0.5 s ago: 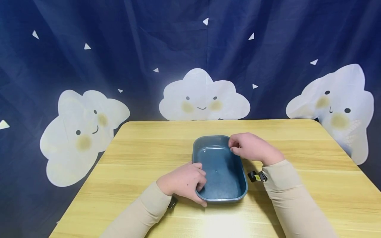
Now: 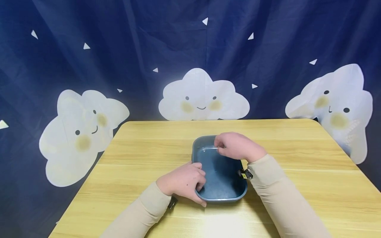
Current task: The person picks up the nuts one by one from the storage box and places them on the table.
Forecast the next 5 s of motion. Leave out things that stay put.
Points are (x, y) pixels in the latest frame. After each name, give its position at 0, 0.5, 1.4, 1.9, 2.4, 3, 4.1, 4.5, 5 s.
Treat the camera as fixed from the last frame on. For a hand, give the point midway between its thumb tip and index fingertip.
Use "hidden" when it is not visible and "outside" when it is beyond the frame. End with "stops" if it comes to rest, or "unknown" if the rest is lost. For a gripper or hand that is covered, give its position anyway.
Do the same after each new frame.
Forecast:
small silver metal nut: hidden hidden hidden hidden hidden (205, 157) (220, 145) (232, 144) (242, 149)
right hand: (217, 150) (206, 152) (204, 157) (206, 157) (208, 158) (207, 159) (222, 145) (233, 145) (243, 150)

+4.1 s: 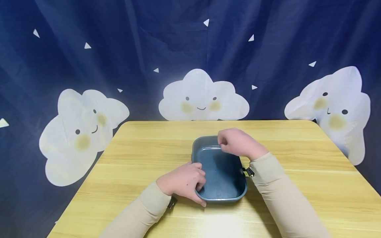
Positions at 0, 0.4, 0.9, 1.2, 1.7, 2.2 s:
small silver metal nut: (220, 145) (232, 145) (241, 150) (243, 152) (244, 155) hidden
right hand: (222, 145) (232, 145) (243, 150) (244, 152) (246, 156) unknown

